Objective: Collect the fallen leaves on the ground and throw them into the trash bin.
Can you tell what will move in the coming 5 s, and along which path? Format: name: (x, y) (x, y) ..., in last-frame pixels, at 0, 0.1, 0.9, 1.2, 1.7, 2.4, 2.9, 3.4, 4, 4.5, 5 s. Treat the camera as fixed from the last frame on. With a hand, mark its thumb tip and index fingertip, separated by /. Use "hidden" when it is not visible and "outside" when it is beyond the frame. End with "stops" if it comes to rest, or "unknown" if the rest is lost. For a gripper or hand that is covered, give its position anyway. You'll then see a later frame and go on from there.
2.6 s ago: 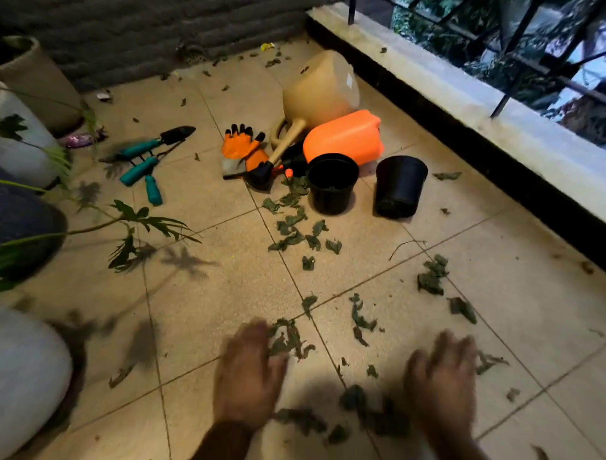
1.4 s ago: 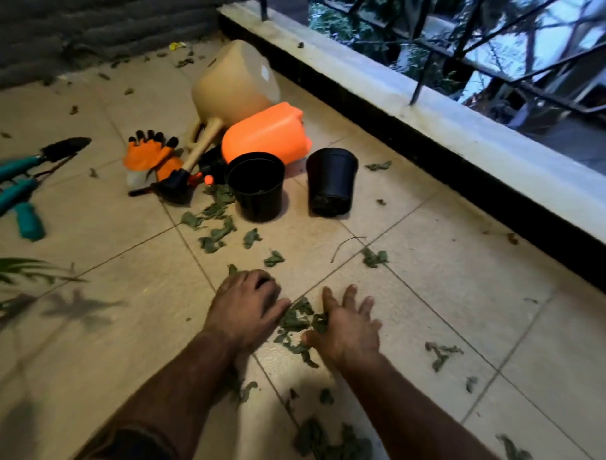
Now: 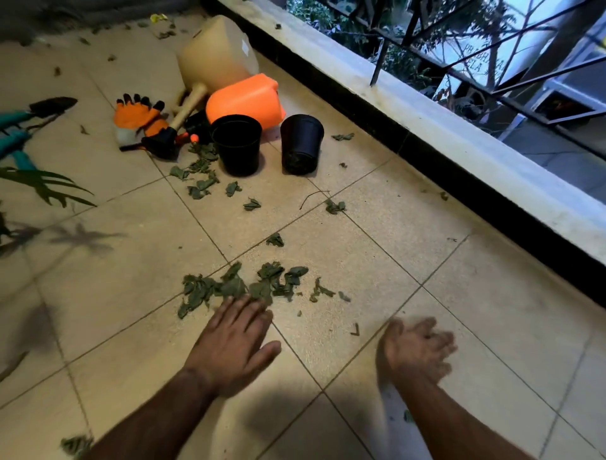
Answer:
bunch of fallen green leaves: (241, 285) (243, 283) (265, 282) (248, 282) (244, 281) (249, 284) (255, 280) (254, 281) (274, 286) (274, 285) (255, 287)
left hand: (278, 348)/(267, 317) (281, 362)/(276, 315) (240, 327)/(237, 273) (240, 288)/(196, 262) (225, 215)/(205, 199) (243, 205)/(215, 187) (245, 249)/(225, 226) (238, 270)/(233, 244) (250, 282)/(240, 257) (256, 285)/(230, 248) (202, 349)/(185, 266)
right hand: (398, 321)/(436, 322) (373, 319)/(404, 312) (276, 348)/(271, 310) (272, 279)/(281, 250) (267, 246)/(270, 216) (271, 255)/(257, 221) (267, 237)/(272, 211) (270, 254)/(267, 229) (284, 237)/(292, 225) (287, 238)/(289, 227) (312, 325)/(320, 264)

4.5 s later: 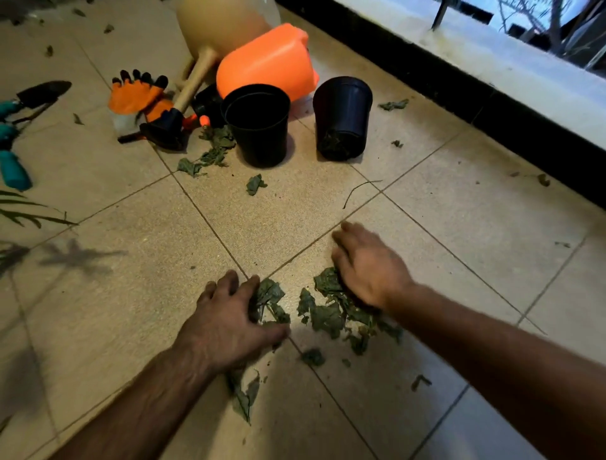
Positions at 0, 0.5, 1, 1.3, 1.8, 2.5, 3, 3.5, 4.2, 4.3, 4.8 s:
bunch of fallen green leaves: (312, 311) (287, 318) (288, 316) (284, 318) (279, 352) (266, 329) (269, 346) (367, 292) hidden hidden hidden
left hand: (291, 325)/(254, 267) (223, 420)/(196, 298) (270, 397)/(252, 271) (259, 381)/(282, 288) (259, 350)/(275, 336) (251, 349)/(252, 300) (246, 337)/(265, 324) (362, 286)/(383, 278) unknown
right hand: (331, 255)/(330, 236) (372, 380)/(375, 287) (302, 373)/(314, 255) (301, 356)/(291, 298) (311, 351)/(297, 339) (327, 350)/(301, 309) (326, 336)/(312, 326) (411, 291)/(399, 278) unknown

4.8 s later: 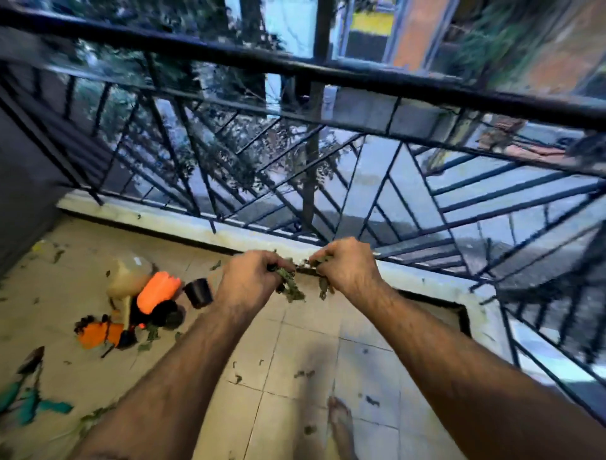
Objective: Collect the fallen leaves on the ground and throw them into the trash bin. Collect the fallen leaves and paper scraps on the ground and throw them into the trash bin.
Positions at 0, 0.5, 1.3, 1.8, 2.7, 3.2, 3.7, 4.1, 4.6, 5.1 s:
bunch of fallen green leaves: (295, 278) (529, 349) outside hidden outside outside outside outside hidden hidden
left hand: (279, 275)/(296, 268) (446, 301)/(474, 305) outside outside outside outside outside outside outside (479, 374)/(463, 301)
right hand: (326, 266)/(313, 259) (544, 327)/(522, 309) outside outside outside outside outside outside outside (603, 426)/outside

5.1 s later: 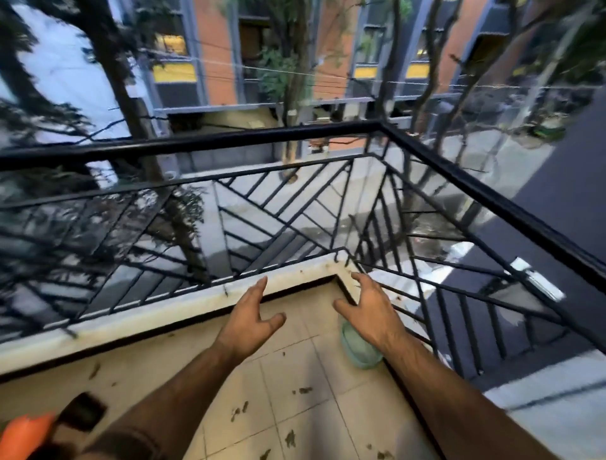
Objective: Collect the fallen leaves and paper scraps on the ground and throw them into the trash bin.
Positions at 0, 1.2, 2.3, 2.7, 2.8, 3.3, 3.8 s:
left hand: (283, 313)/(264, 276) outside outside outside outside outside outside
right hand: (336, 302)/(353, 274) outside/(108, 421) outside/(91, 458) outside outside outside outside

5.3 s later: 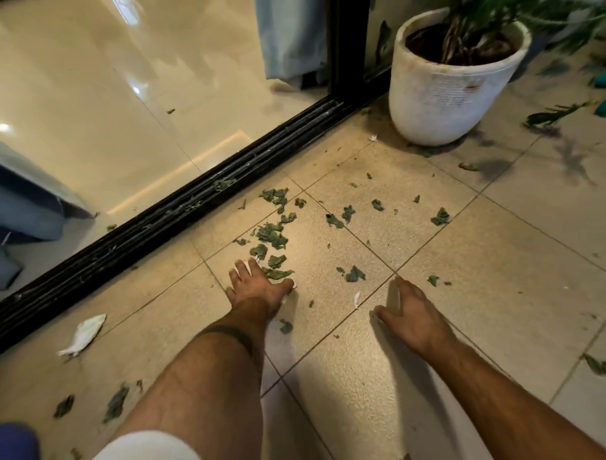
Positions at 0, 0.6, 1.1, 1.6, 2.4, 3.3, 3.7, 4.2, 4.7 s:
pile of fallen green leaves: (273, 237) (305, 245) (306, 250) (352, 260) (376, 243) (381, 258) (431, 285) (453, 295) (442, 294)
crumpled white paper scrap: (287, 284) (322, 277) (322, 277) (322, 277) (322, 277) (322, 277) (322, 277) (322, 277) (414, 286)
white paper strip: (332, 291) (332, 291) (332, 291) (332, 291) (332, 291) (332, 291) (332, 291) (435, 292) (426, 304)
left hand: (291, 279)/(250, 257) (303, 239)/(284, 225) (301, 207)/(279, 191) (362, 224)/(344, 204) (401, 250)/(390, 211) (390, 267)/(363, 242) (425, 308)/(397, 258) (470, 357)/(454, 294) (462, 317)/(399, 281)
right hand: (375, 305)/(397, 275) (385, 283)/(391, 263) (370, 269)/(379, 248) (399, 256)/(413, 239) (413, 229)/(414, 189) (541, 322)/(566, 326) (582, 381)/outside (517, 343)/(544, 331) outside

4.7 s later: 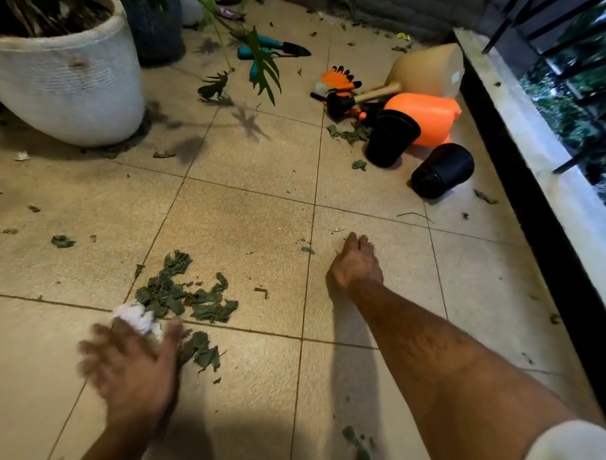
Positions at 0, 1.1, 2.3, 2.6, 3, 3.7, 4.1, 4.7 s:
pile of fallen green leaves: (185, 299) (217, 264) (201, 316) (193, 313) (195, 306) (190, 286) (210, 292) (198, 298)
crumpled white paper scrap: (135, 318) (197, 285) (170, 298) (165, 299) (165, 307) (184, 342) stops
white paper strip: (154, 330) hidden (185, 333) stops
left hand: (180, 324)/(120, 322) (234, 292)/(215, 280) (101, 250)/(77, 234) outside outside outside outside (53, 223)/(18, 211)
right hand: (342, 257)/(354, 235) (366, 220)/(386, 211) (159, 263)/(172, 258) (140, 258)/(161, 262) (125, 270)/(143, 259) (104, 287)/(119, 253) (141, 283)/(139, 251) (146, 244)/(168, 219)

